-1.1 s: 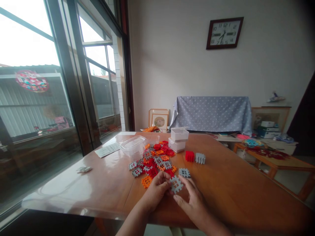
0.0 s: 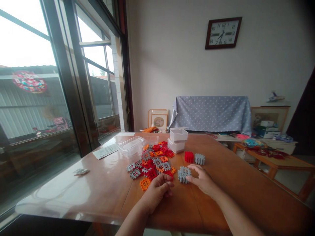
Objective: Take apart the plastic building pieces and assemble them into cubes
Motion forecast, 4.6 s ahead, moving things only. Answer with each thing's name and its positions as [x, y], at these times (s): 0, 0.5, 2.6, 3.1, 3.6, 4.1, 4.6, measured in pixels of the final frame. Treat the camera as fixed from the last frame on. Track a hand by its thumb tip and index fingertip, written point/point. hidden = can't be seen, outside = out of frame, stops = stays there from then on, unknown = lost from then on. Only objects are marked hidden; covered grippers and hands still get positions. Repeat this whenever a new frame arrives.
left hand: [173, 184]/[172, 181] [174, 183]/[172, 181] [180, 165]/[187, 168] [180, 167]/[188, 169] [178, 168]/[182, 168] [163, 169]/[164, 160] [165, 168]/[167, 159]

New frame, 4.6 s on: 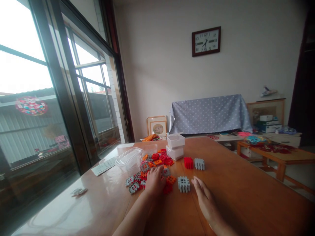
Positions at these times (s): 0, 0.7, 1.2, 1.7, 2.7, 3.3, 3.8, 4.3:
grey waffle building piece: [166, 172] [180, 177] [183, 181] stops
left hand: [164, 178]/[165, 168] [175, 183]/[176, 172] [178, 185]/[178, 172] [181, 191]/[178, 178] [180, 205]/[183, 197] [187, 219]/[190, 217] [181, 211]/[184, 213] [180, 213]/[184, 214]
right hand: [196, 181]/[193, 177] [196, 181]/[193, 177] [196, 181]/[194, 177] [193, 184]/[195, 176] [193, 185]/[195, 177] [193, 184]/[194, 178] [192, 185]/[193, 179] [191, 186]/[191, 182]

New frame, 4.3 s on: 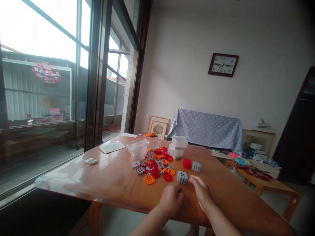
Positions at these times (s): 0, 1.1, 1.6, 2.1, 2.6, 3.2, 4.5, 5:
grey waffle building piece: hidden hidden hidden hidden hidden [166, 161] [183, 172] [184, 173]
left hand: [181, 194]/[184, 195] [179, 189]/[178, 176] [178, 192]/[181, 183] [165, 171]/[166, 164] [160, 167]/[161, 160] [167, 161]/[166, 161] [179, 175]/[176, 171] [182, 179]/[184, 172]

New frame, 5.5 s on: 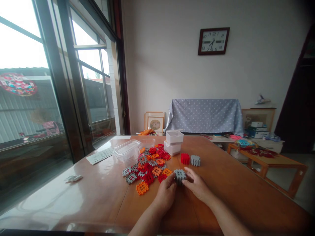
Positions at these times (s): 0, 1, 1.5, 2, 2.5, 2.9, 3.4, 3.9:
grey waffle building piece: hidden hidden hidden hidden hidden [167, 162] [181, 171] [180, 172]
left hand: [177, 187]/[180, 173] [176, 182]/[178, 173] [166, 175]/[167, 173] [154, 165]/[152, 163] [155, 165]/[152, 161] [167, 166]/[165, 160] [179, 177]/[179, 167] [177, 175]/[176, 171]

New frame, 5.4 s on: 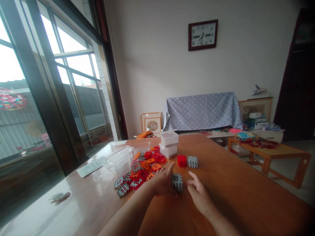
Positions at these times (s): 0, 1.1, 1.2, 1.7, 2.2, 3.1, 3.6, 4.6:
stack of grey building pieces: [177, 183] [176, 176] [175, 174] [171, 164] stops
grey waffle building piece: [177, 178] [175, 172] [174, 170] [171, 161] stops
red waffle building piece: [158, 189] [158, 189] [158, 189] [158, 189] [158, 189] [158, 189] [158, 189] [164, 177]
left hand: [176, 199]/[173, 162] [176, 190]/[175, 163] [175, 186]/[174, 162] [170, 175]/[170, 155] [170, 174]/[169, 155] [150, 167]/[151, 163] [152, 170]/[155, 167] [157, 167]/[159, 168]
right hand: [189, 185]/[189, 173] [188, 185]/[188, 176] [188, 186]/[187, 177] [187, 188]/[186, 178] [188, 187]/[187, 179] [163, 185]/[160, 181] [156, 195]/[157, 186] [167, 171]/[164, 175]

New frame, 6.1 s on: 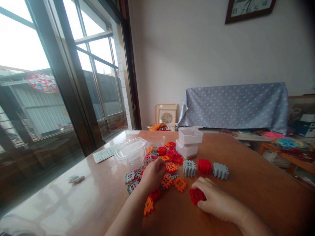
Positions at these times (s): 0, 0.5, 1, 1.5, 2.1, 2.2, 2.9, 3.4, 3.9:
red waffle building piece: [197, 195] [195, 196] [195, 195] [192, 197] [190, 194] stops
orange waffle building piece: [180, 184] [180, 184] [180, 184] [180, 184] [181, 185] [181, 184] [181, 182] [182, 171] [191, 173]
left hand: [163, 170]/[165, 169] [180, 190]/[184, 180] [178, 188]/[181, 183] [173, 184]/[177, 177] [180, 192]/[187, 180] [180, 192]/[187, 181] [179, 188]/[184, 178] [182, 180]/[182, 163] [187, 178]/[185, 165]
right hand: [204, 203]/[195, 196] [202, 204]/[193, 197] [202, 203]/[193, 196] [199, 206]/[192, 199] [188, 190]/[187, 185] [188, 189]/[188, 186] [192, 201]/[190, 193] [193, 176]/[187, 174] [194, 171]/[190, 168]

